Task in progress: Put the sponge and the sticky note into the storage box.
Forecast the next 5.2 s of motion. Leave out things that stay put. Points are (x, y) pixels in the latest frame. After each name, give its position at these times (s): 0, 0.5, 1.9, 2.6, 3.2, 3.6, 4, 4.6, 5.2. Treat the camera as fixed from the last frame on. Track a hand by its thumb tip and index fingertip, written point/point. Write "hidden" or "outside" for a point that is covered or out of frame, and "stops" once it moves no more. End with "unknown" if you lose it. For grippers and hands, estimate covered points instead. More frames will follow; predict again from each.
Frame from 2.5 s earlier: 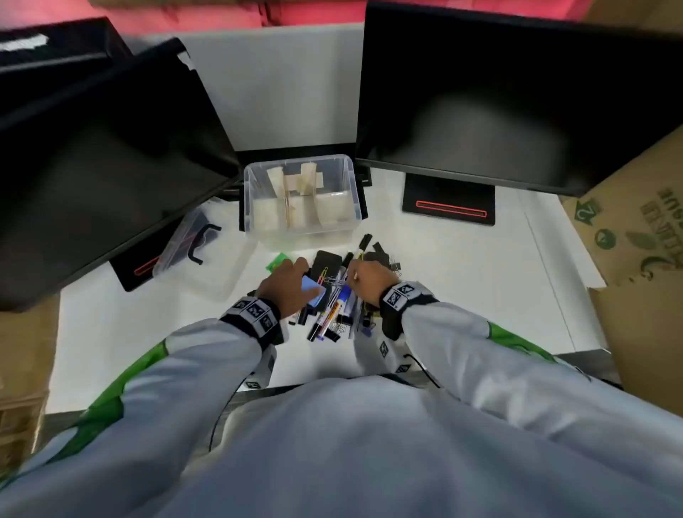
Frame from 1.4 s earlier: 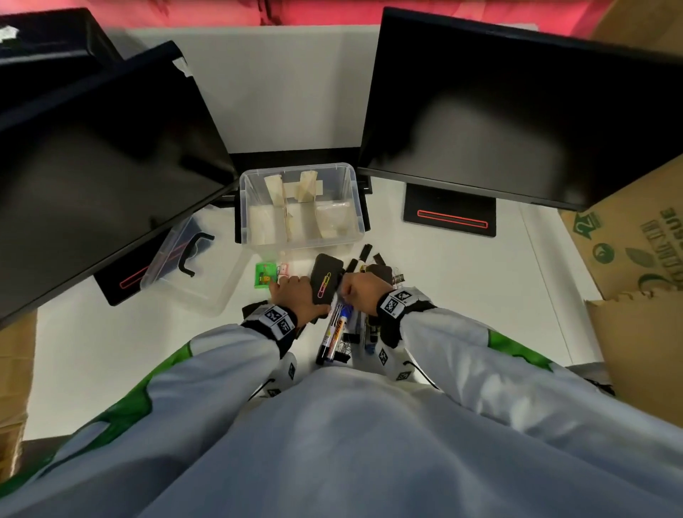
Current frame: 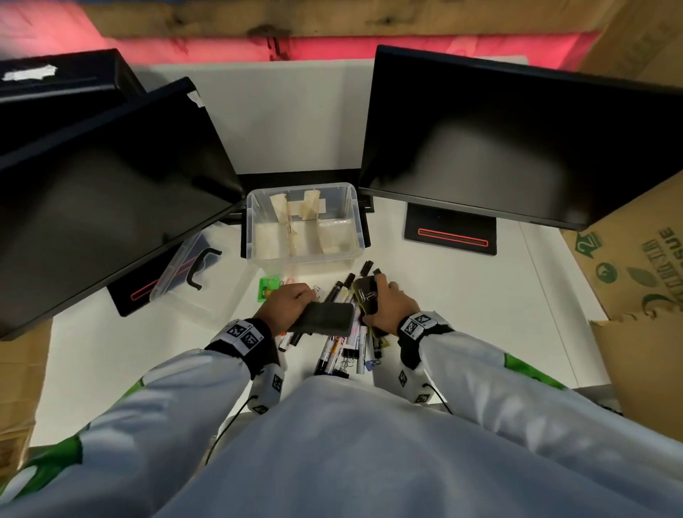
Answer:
blue and black sponge eraser: (323, 318) (314, 305) (253, 212) (280, 236) (269, 258) hidden hidden hidden hidden
yellow and black sponge eraser: (366, 294) (321, 277) (327, 237) (316, 243) (257, 227) (258, 234) (251, 238) stops
orange, purple and black eraser: (263, 353) (263, 353) (263, 353) (263, 353) (263, 353) (263, 353) (263, 353) (263, 356) (243, 347)
small blue square case: hidden hidden (272, 318) (272, 318) (272, 318) (272, 318) (272, 318) (290, 306) (265, 311)
left hand: (311, 293)/(314, 310) (311, 273)/(312, 295) (250, 220)/(238, 218) (270, 253)/(266, 246) (247, 237)/(246, 242) (246, 236)/(245, 243) (243, 315)/(243, 300) (259, 348)/(246, 318) (231, 364)/(238, 342)
right hand: (361, 319)/(375, 280) (333, 304)/(328, 294) (327, 218)/(334, 210) (322, 231)/(326, 212) (270, 215)/(269, 203) (273, 214)/(273, 211) (255, 243)/(244, 237) (296, 318)/(296, 299) (274, 305)/(263, 293)

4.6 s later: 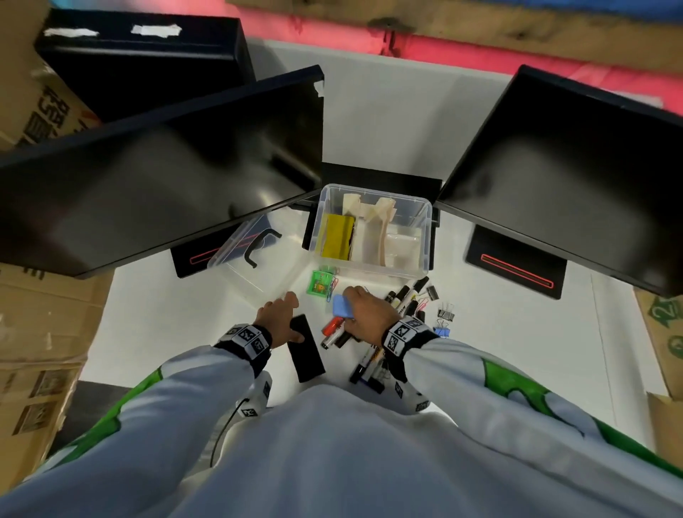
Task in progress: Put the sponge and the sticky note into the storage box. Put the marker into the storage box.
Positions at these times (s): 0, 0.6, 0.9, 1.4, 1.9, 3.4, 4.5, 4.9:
orange, purple and black eraser: (305, 348) (293, 337) (311, 271) (349, 228) (336, 250) hidden hidden hidden
small blue square case: (341, 305) (315, 304) (331, 306) (356, 295) (337, 222) (328, 231) (338, 231) (338, 231)
small green square case: (320, 283) (318, 281) (329, 292) (350, 315) (338, 241) (333, 253) stops
bunch of red and black markers: (334, 332) (334, 332) (334, 332) (334, 332) (334, 332) (334, 332) (362, 313) (352, 312)
left hand: (303, 339)/(295, 306) (278, 351)/(286, 330) (301, 261)/(298, 279) (339, 221)/(330, 211) (321, 230)/(313, 234) (311, 226)/(310, 236) (361, 329)/(352, 301) (355, 326)/(349, 314)
right hand: (347, 319)/(349, 300) (326, 301)/(317, 285) (334, 305)/(333, 292) (341, 306)/(357, 297) (330, 232)/(335, 218) (334, 224)/(337, 218) (415, 313)/(392, 296) (416, 308)/(394, 294)

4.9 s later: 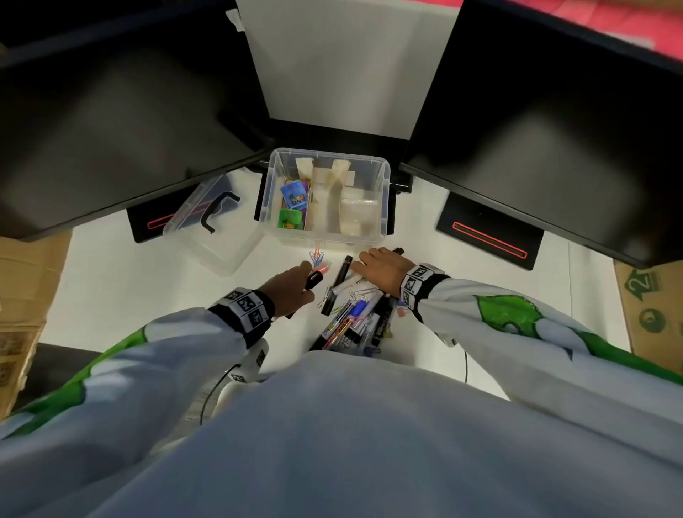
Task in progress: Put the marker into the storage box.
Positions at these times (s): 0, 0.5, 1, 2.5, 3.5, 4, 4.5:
bunch of red and black markers: (313, 280) (294, 200) (331, 212) (316, 204) hidden hidden hidden
white marker with black cap: (352, 282) (349, 217) (340, 207) (327, 203) hidden hidden hidden
bunch of pens and blue-capped marker: (345, 324) (345, 324) (345, 324) (347, 308) (327, 186) (323, 180) (335, 202)
bunch of black markers: (379, 321) (379, 321) (379, 321) (385, 287) (342, 140) (350, 148) (343, 203)
left hand: (310, 293)/(306, 281) (307, 199)/(306, 192) (322, 191)/(317, 178) (337, 327)/(332, 310) (330, 186)/(324, 193) (326, 166)/(323, 181) (323, 201)/(328, 193)
right hand: (375, 276)/(355, 262) (359, 242)/(349, 224) (345, 197)/(339, 192) (387, 279)/(401, 262) (344, 153)/(339, 114) (339, 133)/(355, 125) (350, 194)/(342, 193)

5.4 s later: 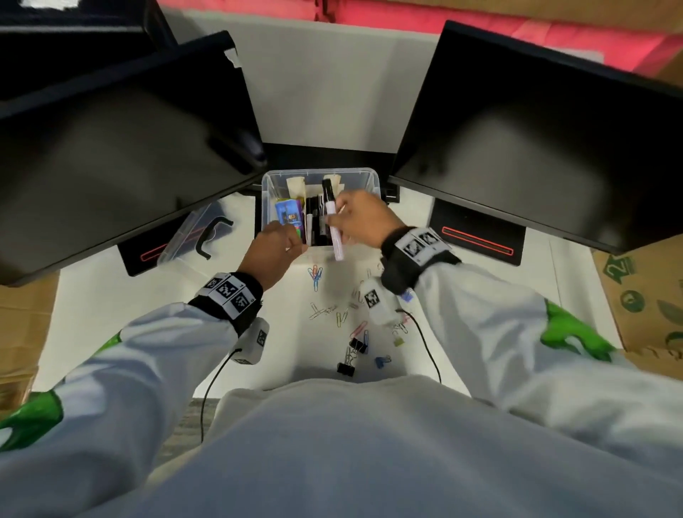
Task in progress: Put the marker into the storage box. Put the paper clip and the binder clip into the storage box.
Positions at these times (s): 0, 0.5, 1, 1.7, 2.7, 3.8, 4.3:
bunch of colored paper clips: (336, 310) (336, 310) (336, 310) (343, 306) (364, 212) (356, 238) (356, 238)
left hand: (305, 244)/(297, 247) (323, 288)/(320, 284) (310, 312)/(330, 293) (333, 331)/(329, 298) (350, 216)/(352, 220) (343, 311)/(346, 297) (344, 317)/(338, 300)
right hand: (327, 219)/(336, 222) (345, 226)/(338, 231) (381, 298)/(382, 283) (352, 318)/(347, 291) (367, 219)/(366, 215) (385, 313)/(371, 297) (370, 308)/(365, 304)

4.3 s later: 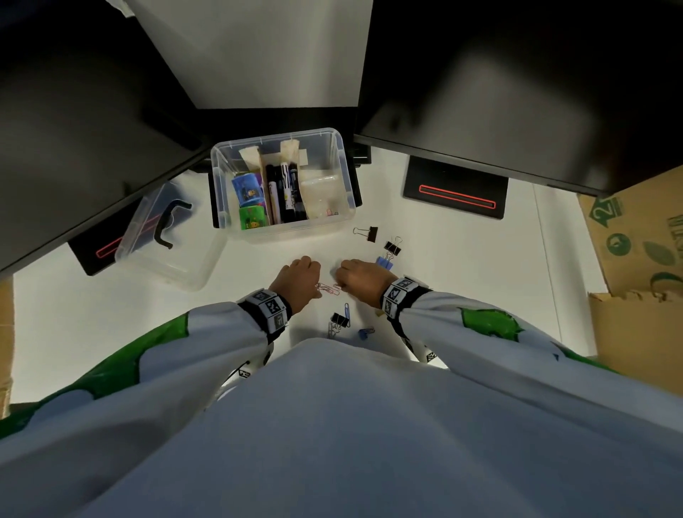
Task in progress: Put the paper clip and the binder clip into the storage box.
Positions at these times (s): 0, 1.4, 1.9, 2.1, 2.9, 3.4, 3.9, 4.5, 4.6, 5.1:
blue paper clip: (347, 311) (347, 311) (347, 311) (347, 311) (347, 311) (347, 311) (347, 311) (340, 310) (335, 318) (330, 315)
left hand: (322, 293)/(314, 276) (310, 283)/(297, 282) (296, 293)/(293, 290) (299, 293)/(296, 295) (319, 187)/(321, 183) (354, 314)/(341, 301) (326, 313)/(324, 297) (331, 311)/(334, 303) (329, 318)/(333, 309) (333, 313)/(319, 309)
right hand: (348, 281)/(343, 277) (332, 272)/(343, 271) (345, 286)/(339, 280) (353, 283)/(355, 284) (341, 191)/(337, 192) (376, 296)/(390, 291) (390, 306)/(400, 295) (388, 294)/(384, 289) (392, 295)/(387, 290) (387, 284)/(381, 281)

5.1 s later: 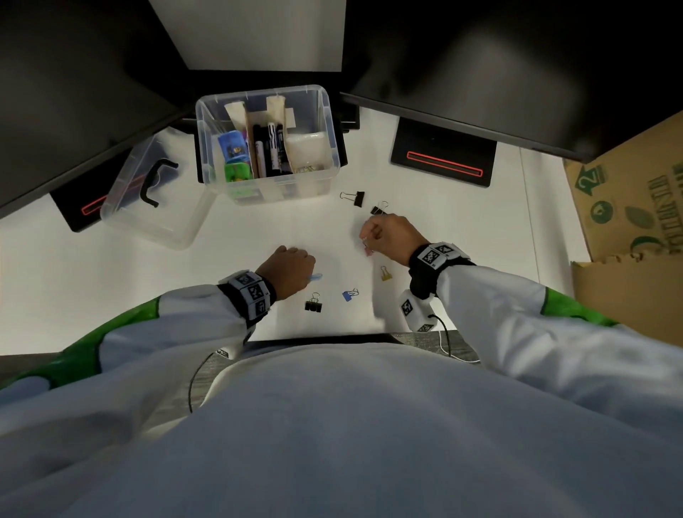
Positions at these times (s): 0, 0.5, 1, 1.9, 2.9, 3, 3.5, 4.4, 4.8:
blue paper clip: (315, 278) (309, 136) hidden hidden hidden hidden hidden hidden hidden
black binder clip: (379, 210) (379, 210) (379, 210) hidden (316, 103) (316, 103) hidden hidden hidden
light blue binder clip: (370, 227) (370, 227) (370, 227) (360, 236) (306, 106) (309, 116) hidden hidden hidden
left hand: (317, 273)/(304, 270) (302, 143)/(300, 142) (312, 230)/(304, 230) (321, 304)/(313, 292) (304, 116)/(296, 98) (303, 123)/(298, 93) (352, 258)/(347, 254) (326, 258)/(323, 258) (310, 152)/(312, 152)
right hand: (371, 244)/(365, 241) (328, 131)/(319, 131) (362, 184)/(364, 182) (369, 245)/(364, 238) (314, 108)/(305, 101) (317, 112)/(302, 98) (372, 250)/(379, 238) (365, 203)/(364, 189) (349, 210)/(351, 198)

